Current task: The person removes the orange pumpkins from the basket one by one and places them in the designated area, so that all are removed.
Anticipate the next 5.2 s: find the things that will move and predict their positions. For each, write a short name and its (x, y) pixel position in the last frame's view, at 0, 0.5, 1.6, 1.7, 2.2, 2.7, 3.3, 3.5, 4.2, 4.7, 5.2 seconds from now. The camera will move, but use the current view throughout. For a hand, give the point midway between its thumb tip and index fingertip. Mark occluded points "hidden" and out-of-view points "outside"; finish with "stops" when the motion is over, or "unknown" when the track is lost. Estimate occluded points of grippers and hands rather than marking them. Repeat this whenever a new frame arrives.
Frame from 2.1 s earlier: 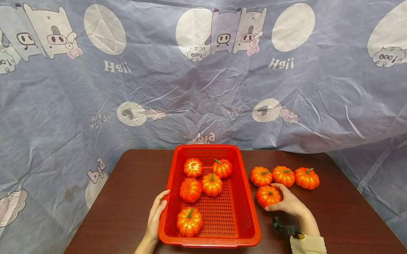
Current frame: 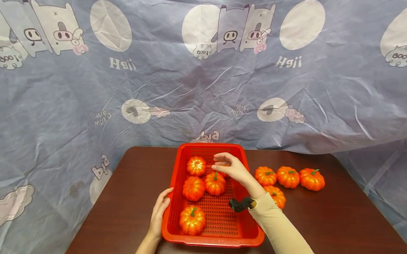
small orange pumpkin: (215, 184) (215, 184) (216, 185) (216, 184) (221, 181) (240, 171) (269, 181) (279, 183) (303, 195) (300, 198) (299, 198)
right hand: (218, 163) (219, 171) (221, 178) (222, 177) (227, 172) (251, 164) (284, 173) (294, 176) (319, 187) (313, 190) (312, 191)

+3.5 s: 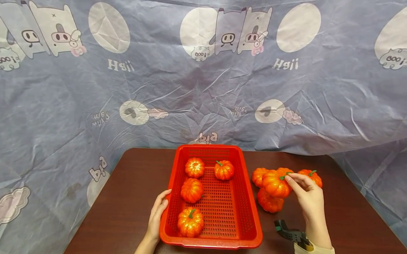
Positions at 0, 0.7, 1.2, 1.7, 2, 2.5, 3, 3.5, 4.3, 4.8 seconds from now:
small orange pumpkin: (277, 184) (301, 196) (298, 199) (296, 199) stops
right hand: (291, 177) (316, 188) (311, 191) (309, 192) (307, 192) (308, 178) (279, 156) (242, 145) (223, 155) (222, 162)

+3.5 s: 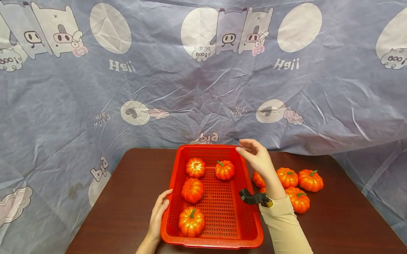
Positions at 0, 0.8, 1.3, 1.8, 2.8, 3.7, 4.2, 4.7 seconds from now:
small orange pumpkin: (225, 170) (225, 170) (221, 171) (214, 170) (214, 163) (244, 157) (274, 164) (297, 177)
right hand: (243, 145) (224, 155) (223, 162) (219, 169) (221, 161) (253, 156) (284, 164) (307, 177)

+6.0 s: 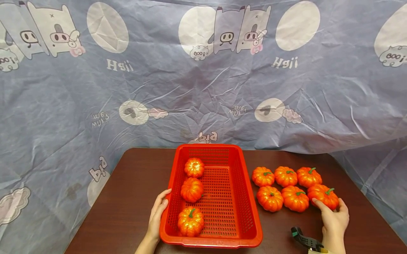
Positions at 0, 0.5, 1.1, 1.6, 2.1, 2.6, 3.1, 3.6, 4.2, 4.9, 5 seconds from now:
small orange pumpkin: (190, 222) (190, 222) (190, 222) (190, 222) (190, 222) (190, 222) (190, 222) (190, 222) (192, 217) (206, 187) (210, 185)
right hand: (333, 198) (330, 198) (315, 172) (266, 156) (226, 170) (205, 189) (198, 203) (194, 215) (198, 214) (214, 185) (219, 183)

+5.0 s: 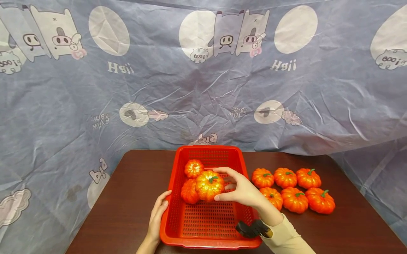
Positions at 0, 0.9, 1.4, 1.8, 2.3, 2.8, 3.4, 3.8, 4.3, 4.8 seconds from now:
small orange pumpkin: (210, 186) (254, 188) (274, 208) (276, 223) stops
right hand: (218, 184) (267, 191) (286, 211) (288, 224) (285, 228) (283, 208) (248, 170) (231, 162) (209, 162) (203, 170)

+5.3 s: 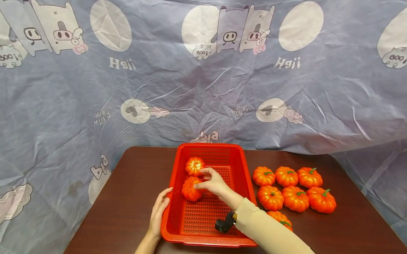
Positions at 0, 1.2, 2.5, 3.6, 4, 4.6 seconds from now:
small orange pumpkin: (193, 189) (193, 194) (249, 168) (302, 205) (309, 220) (307, 228)
right hand: (202, 179) (201, 193) (255, 162) (306, 196) (311, 208) (309, 218)

